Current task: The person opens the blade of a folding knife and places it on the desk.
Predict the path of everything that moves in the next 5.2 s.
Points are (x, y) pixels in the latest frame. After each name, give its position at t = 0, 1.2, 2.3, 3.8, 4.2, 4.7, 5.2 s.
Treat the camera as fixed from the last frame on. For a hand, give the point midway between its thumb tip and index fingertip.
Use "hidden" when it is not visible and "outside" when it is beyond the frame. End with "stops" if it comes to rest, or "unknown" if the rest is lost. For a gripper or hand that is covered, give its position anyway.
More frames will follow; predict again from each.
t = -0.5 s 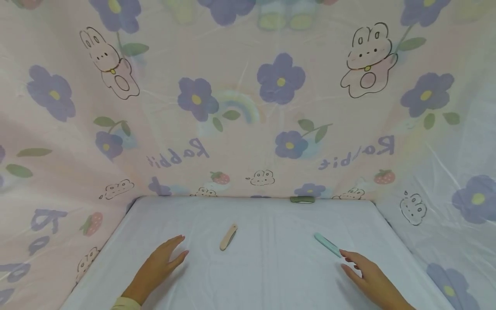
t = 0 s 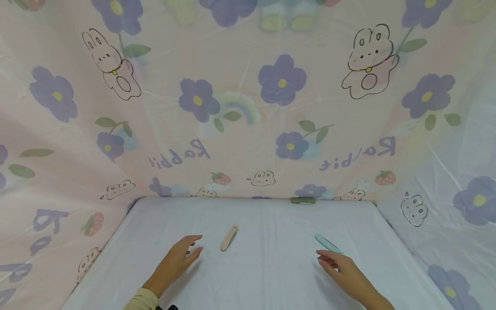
peach folding knife: (229, 239) (229, 239) (233, 237) (243, 237) (248, 238) (252, 246) (253, 246)
left hand: (203, 245) (225, 242) (231, 242) (243, 241) (249, 243) (256, 248) (254, 248)
right hand: (320, 258) (264, 254) (244, 245) (245, 242) (250, 245) (251, 255) (259, 254)

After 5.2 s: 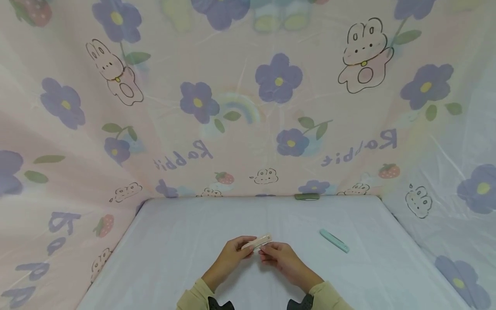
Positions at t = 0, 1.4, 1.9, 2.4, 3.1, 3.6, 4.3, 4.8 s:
peach folding knife: (257, 243) (260, 246) (261, 242) (262, 244) (261, 245) (262, 245) (261, 251) (261, 255)
left hand: (258, 245) (260, 249) (260, 246) (261, 249) (259, 249) (260, 251) (258, 256) (257, 259)
right hand: (263, 250) (267, 255) (264, 253) (266, 255) (272, 255) (277, 258) (282, 259) (283, 260)

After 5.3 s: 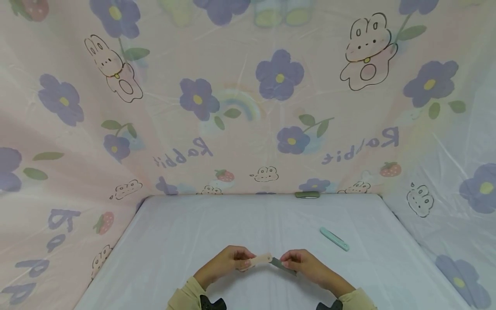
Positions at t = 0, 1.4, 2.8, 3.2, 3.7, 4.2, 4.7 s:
peach folding knife: (260, 260) (260, 281) (261, 258) (259, 247) (255, 236) (254, 222) (252, 218)
left hand: (256, 264) (255, 282) (255, 256) (251, 245) (247, 235) (244, 220) (242, 214)
right hand: (284, 265) (285, 283) (286, 258) (284, 252) (281, 237) (280, 223) (279, 218)

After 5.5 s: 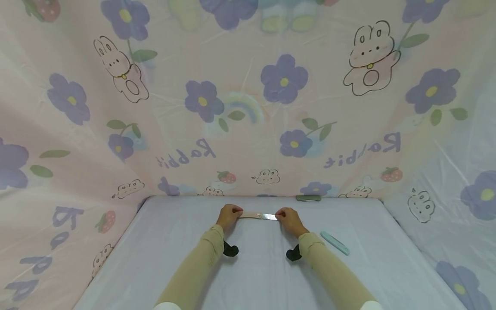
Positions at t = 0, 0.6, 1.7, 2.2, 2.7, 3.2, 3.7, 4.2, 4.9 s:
mint green folding knife: (336, 243) (336, 243) (336, 243) (336, 243) (336, 243) (335, 244) (331, 244) (325, 242) (303, 239)
left hand: (244, 214) (245, 214) (257, 206) (294, 215) (324, 235) (330, 244) (331, 244) (325, 237) (304, 233)
right hand: (279, 218) (278, 218) (295, 213) (326, 218) (342, 233) (340, 240) (334, 242) (329, 238) (309, 236)

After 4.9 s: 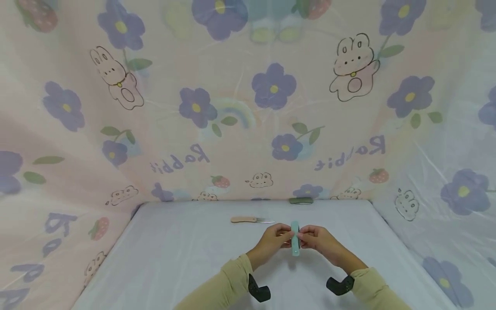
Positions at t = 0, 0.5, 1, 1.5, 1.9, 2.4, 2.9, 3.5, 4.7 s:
mint green folding knife: (295, 239) (273, 248) (263, 258) (261, 257) (262, 257) (261, 257) (261, 259) (262, 259) (261, 267)
left hand: (297, 233) (276, 242) (266, 252) (264, 251) (264, 250) (264, 248) (264, 250) (264, 251) (264, 259)
right hand: (301, 236) (279, 246) (268, 256) (266, 254) (267, 254) (267, 254) (267, 254) (268, 253) (270, 260)

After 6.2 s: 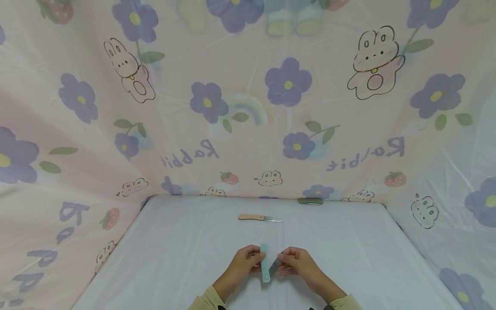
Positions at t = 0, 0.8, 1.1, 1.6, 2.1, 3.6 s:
mint green folding knife: (264, 263) (259, 254) (258, 252) (257, 249) (255, 245) (254, 239)
left hand: (267, 254) (259, 246) (257, 244) (254, 241) (250, 240) (248, 237)
right hand: (282, 260) (284, 254) (285, 253) (286, 249) stops

